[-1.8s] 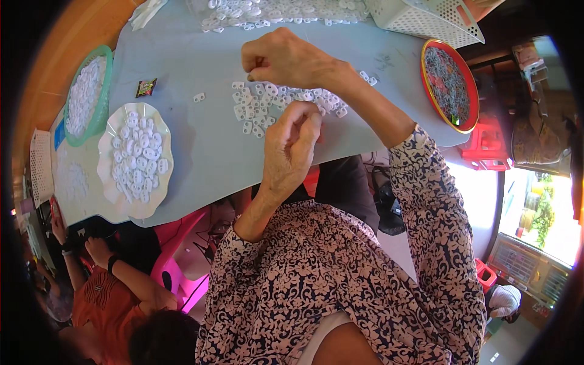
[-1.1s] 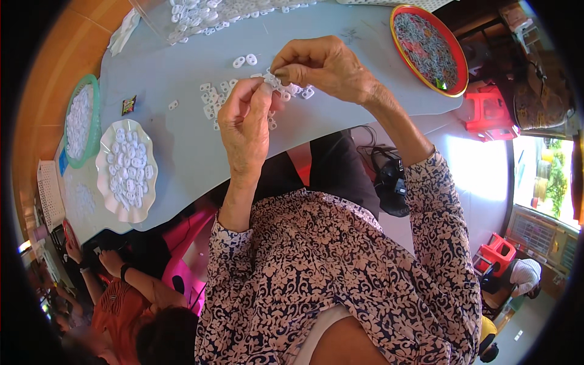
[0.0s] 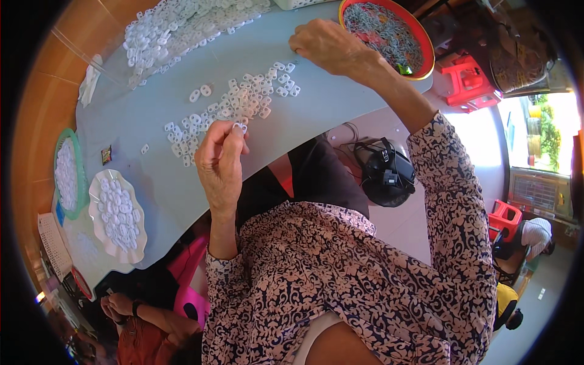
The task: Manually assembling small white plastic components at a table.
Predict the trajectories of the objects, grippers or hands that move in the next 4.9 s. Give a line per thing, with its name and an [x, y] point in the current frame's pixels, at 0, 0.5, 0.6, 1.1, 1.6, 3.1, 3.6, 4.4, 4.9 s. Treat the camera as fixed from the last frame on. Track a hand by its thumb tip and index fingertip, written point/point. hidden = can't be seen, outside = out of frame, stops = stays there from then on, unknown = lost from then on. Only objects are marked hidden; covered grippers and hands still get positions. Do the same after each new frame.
white oval plastic shell: [194, 96] [194, 96] [194, 96] [194, 96] [194, 96] [194, 96] [194, 96] [195, 87] [232, 99]
flat white two-hole plastic insert: [240, 128] [235, 121] [237, 119] [238, 121] [241, 116] [248, 119] [241, 113] [245, 100] [238, 100]
left hand: [237, 128]/[243, 131] [231, 125]/[237, 129] [231, 123]/[237, 127] [236, 124]/[239, 130] [238, 119]/[241, 128] [247, 122]/[248, 127] [240, 120]/[248, 117] [192, 95]/[189, 87] [229, 99]/[234, 94]
right hand: [301, 47]/[301, 46] [264, 83]/[260, 79] [253, 102]/[244, 97] [246, 108]/[240, 97] [246, 105]/[241, 95] [245, 106]/[250, 110] [246, 109]/[249, 110] [247, 107]/[244, 101] [243, 97]/[239, 97]

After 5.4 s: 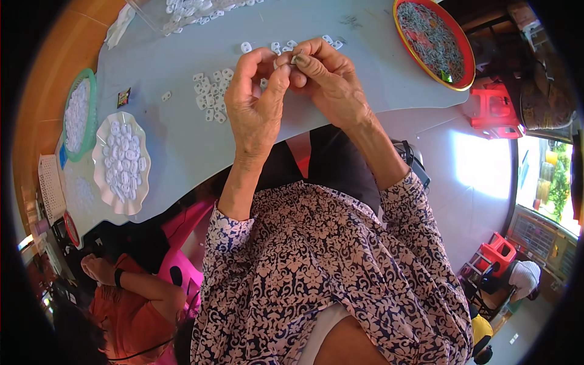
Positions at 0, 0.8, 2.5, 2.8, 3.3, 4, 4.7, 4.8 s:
left hand: [285, 67]/[275, 58] [268, 62]/[266, 58] [254, 61]/[260, 59] [260, 63]/[265, 60] [261, 63]/[267, 61] [259, 63]/[266, 57] [263, 62]/[270, 61] [265, 63]/[271, 62]
right hand: [302, 56]/[294, 58] [282, 77]/[282, 55] [278, 85]/[277, 59] [280, 82]/[279, 58] stops

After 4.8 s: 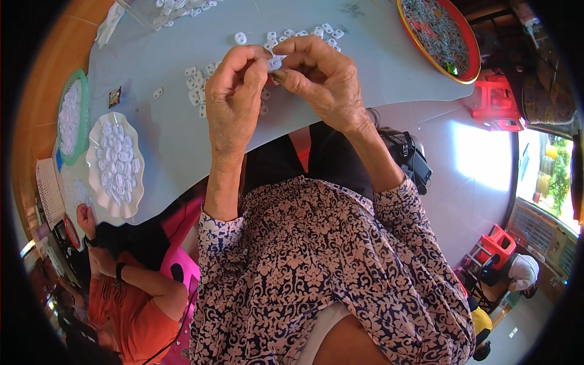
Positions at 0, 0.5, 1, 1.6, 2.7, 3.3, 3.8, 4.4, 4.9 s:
white oval plastic shell: [240, 38] [240, 38] [240, 38] [240, 38] [240, 38] [240, 38] [240, 38] [242, 38] [249, 46]
left hand: [261, 58]/[267, 56] [262, 61]/[269, 66] [267, 61]/[268, 74] [258, 62]/[263, 77] [266, 68]/[271, 84] [276, 77]/[271, 84] [268, 83]/[280, 92] [270, 94]/[281, 101] [252, 83]/[265, 96]
right hand: [281, 75]/[278, 53] [282, 72]/[280, 54] [281, 73]/[280, 57] [268, 92]/[269, 62] [279, 74]/[282, 69] [287, 67]/[282, 67] outside [252, 35]/[250, 27] [259, 46]/[255, 39]

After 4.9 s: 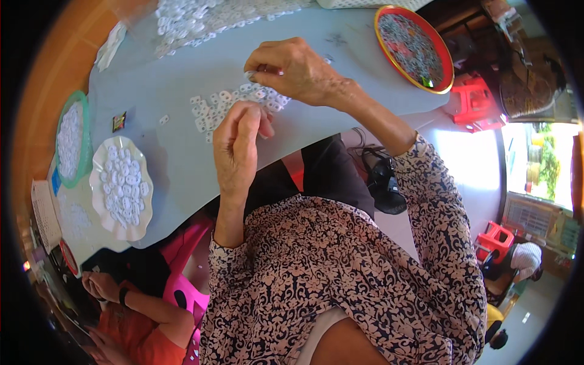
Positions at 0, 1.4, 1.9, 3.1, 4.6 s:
white oval plastic shell: [249, 76] [238, 65] stops
left hand: [254, 109]/[265, 121] [271, 102]/[272, 106] [274, 102]/[276, 107] [270, 109]/[274, 107] [273, 102]/[279, 105]
right hand: [257, 76]/[252, 69] [291, 81]/[287, 77] [281, 97]/[277, 92] [321, 47]/[318, 46] [284, 90]/[276, 84]

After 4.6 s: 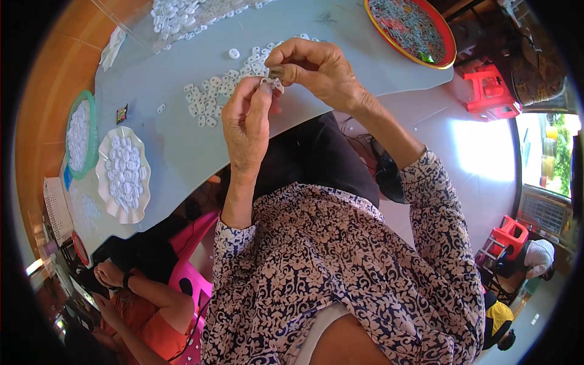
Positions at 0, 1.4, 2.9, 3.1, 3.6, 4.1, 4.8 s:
white oval plastic shell: [234, 54] [234, 54] [234, 54] [234, 54] [234, 54] [234, 48] [272, 65]
flat white two-hole plastic insert: [269, 83] [276, 90] [275, 85] [274, 85] [276, 75] [275, 76] [281, 70]
left hand: [266, 85]/[274, 87] [276, 91]/[277, 99] [273, 88]/[277, 92] [274, 88]/[278, 92] [240, 66]/[240, 64] [233, 47]/[225, 53] [264, 59]/[272, 61]
right hand: [277, 72]/[269, 66] [277, 77]/[278, 82] [278, 71]/[280, 78] [275, 74]/[278, 81] [279, 73]/[278, 74] [280, 73]/[278, 76] [286, 71]/[279, 59]

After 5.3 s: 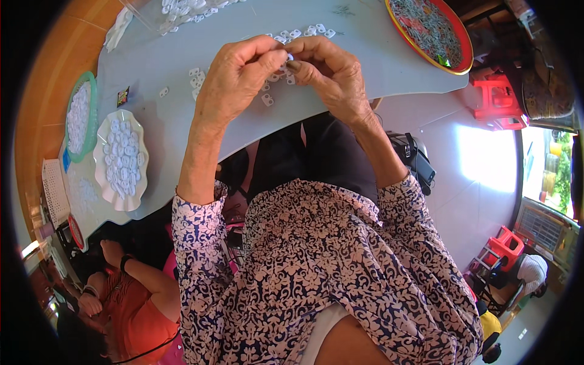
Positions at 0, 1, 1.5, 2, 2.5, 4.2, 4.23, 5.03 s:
white oval plastic shell: [287, 57] [287, 58] [286, 67] [292, 72] [294, 69] [294, 69] [293, 70] hidden
left hand: [282, 51]/[277, 62] [279, 52]/[278, 65] [276, 56]/[275, 71] [281, 63]/[279, 76] [282, 63]/[279, 79] [293, 75]/[287, 83] [290, 74]/[285, 82] [264, 94]/[267, 100]
right hand: [293, 66]/[288, 51] [289, 68]/[287, 50] [279, 80]/[288, 61] [283, 82]/[297, 67] [289, 75]/[296, 68] [302, 77]/[300, 81] [301, 76]/[298, 80] outside

